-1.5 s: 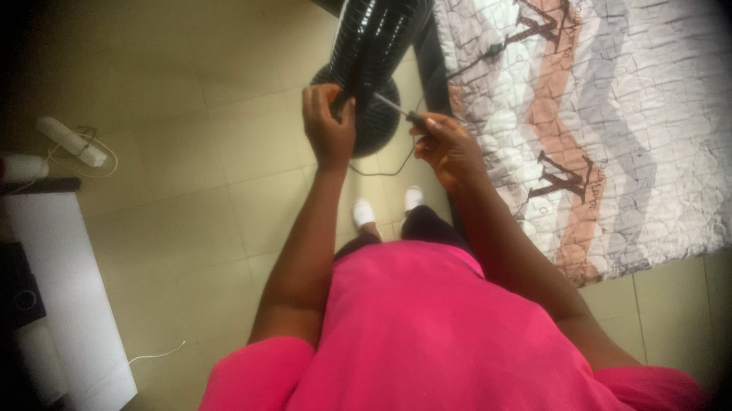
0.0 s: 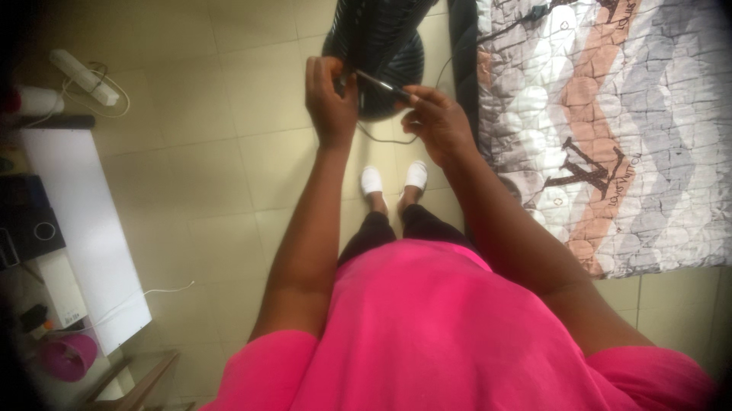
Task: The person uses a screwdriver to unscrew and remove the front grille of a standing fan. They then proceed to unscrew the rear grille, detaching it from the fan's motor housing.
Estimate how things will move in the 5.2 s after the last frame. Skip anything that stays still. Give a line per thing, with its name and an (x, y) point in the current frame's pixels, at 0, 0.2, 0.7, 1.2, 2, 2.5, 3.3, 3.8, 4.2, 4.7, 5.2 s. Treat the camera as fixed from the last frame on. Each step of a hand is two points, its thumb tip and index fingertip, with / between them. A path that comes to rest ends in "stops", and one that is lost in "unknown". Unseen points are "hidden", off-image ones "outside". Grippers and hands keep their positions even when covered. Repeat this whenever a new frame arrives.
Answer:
right hand: (413, 98)/(406, 90) (412, 100)/(405, 92) (413, 99)/(404, 94) (413, 99)/(407, 105) (411, 102)/(409, 107) (424, 89)/(415, 92) (429, 89)/(420, 93) (430, 87)/(419, 92) (434, 80)/(421, 89) stops

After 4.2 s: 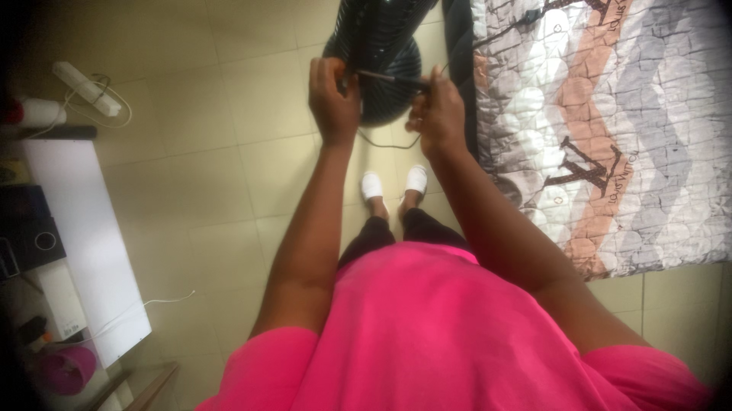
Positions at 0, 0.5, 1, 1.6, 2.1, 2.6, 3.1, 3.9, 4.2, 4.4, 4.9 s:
right hand: (434, 75)/(422, 85) (432, 76)/(421, 83) (429, 74)/(421, 79) (424, 79)/(424, 77) (428, 71)/(424, 78) (430, 74)/(422, 82) (430, 68)/(423, 75) (426, 72)/(423, 78) (428, 71)/(422, 77) (420, 77)/(422, 72) (421, 75)/(423, 69)

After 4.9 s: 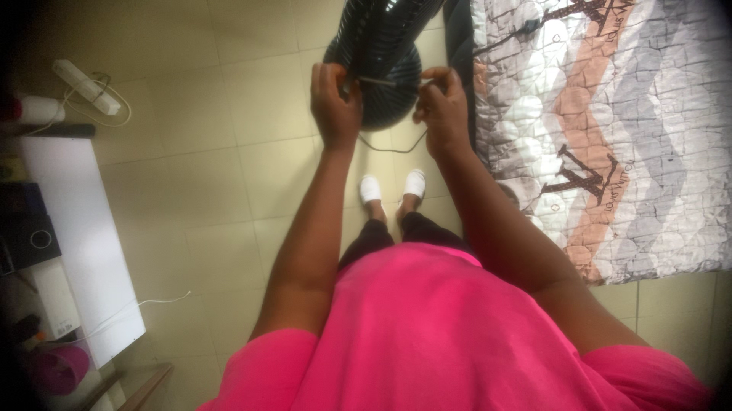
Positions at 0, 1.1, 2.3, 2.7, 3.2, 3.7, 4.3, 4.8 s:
right hand: (422, 82)/(424, 77) (420, 91)/(426, 76) (430, 85)/(428, 88) (429, 85)/(427, 89) (435, 82)/(423, 91) (424, 86)/(425, 86) (428, 78)/(427, 82) (422, 78)/(418, 82)

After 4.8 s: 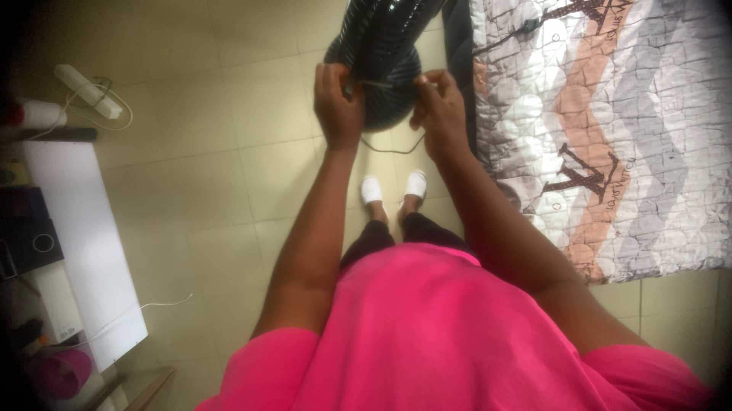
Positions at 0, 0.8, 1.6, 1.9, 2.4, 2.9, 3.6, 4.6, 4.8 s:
right hand: (423, 77)/(420, 81) (429, 85)/(424, 88) (427, 87)/(423, 91) (430, 86)/(423, 90) (431, 88)/(423, 94) (432, 90)/(423, 89) (430, 101)/(423, 97) stops

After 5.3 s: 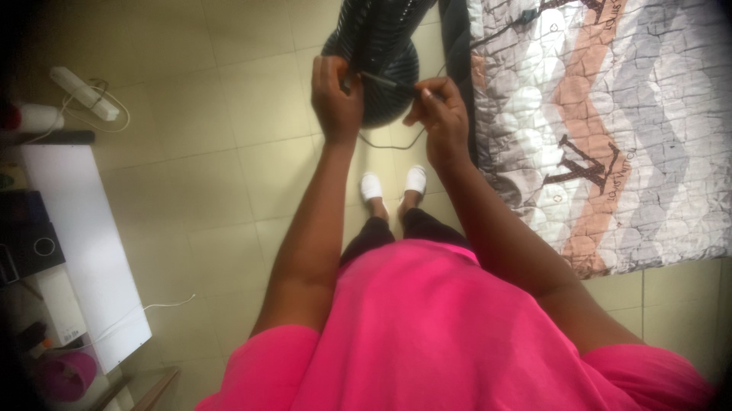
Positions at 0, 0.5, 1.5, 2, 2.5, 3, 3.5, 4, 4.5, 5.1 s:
right hand: (427, 92)/(420, 89) (429, 88)/(420, 87) (426, 75)/(423, 79) (424, 81)/(424, 76) (422, 79)/(423, 76) (428, 81)/(422, 81) stops

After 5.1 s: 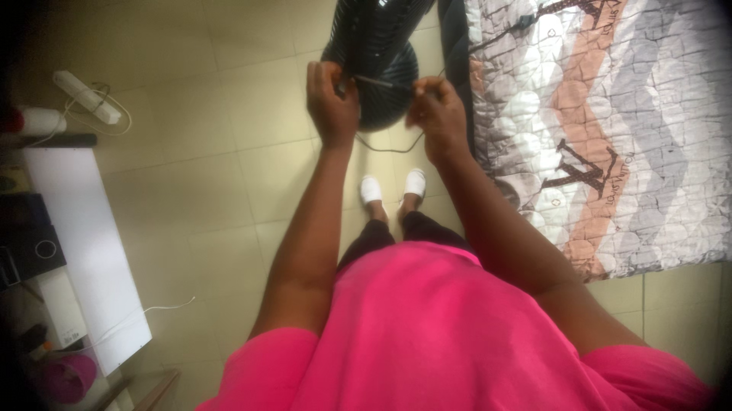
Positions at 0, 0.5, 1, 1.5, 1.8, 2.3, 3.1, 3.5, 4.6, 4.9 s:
black-handled screwdriver: (396, 87) (395, 87) (398, 87) (397, 87) (397, 86) (394, 86) (398, 87) (405, 93) (586, 192) (652, 206)
left hand: (341, 74)/(340, 74) (342, 73)/(338, 72) (344, 71)/(340, 73) (343, 75)/(339, 72) (347, 74)/(337, 75) (345, 79)/(346, 89) (350, 74)/(345, 84) (353, 79)/(348, 84) (537, 165)/(549, 165) (607, 180)/(610, 184)
right hand: (422, 88)/(417, 88) (430, 80)/(419, 88) (427, 84)/(417, 87) (424, 83)/(421, 85) (422, 89)/(425, 85) (408, 94)/(414, 83) (418, 97)/(425, 88) (422, 102)/(428, 95) (562, 184)/(565, 174) (627, 199)/(631, 193)

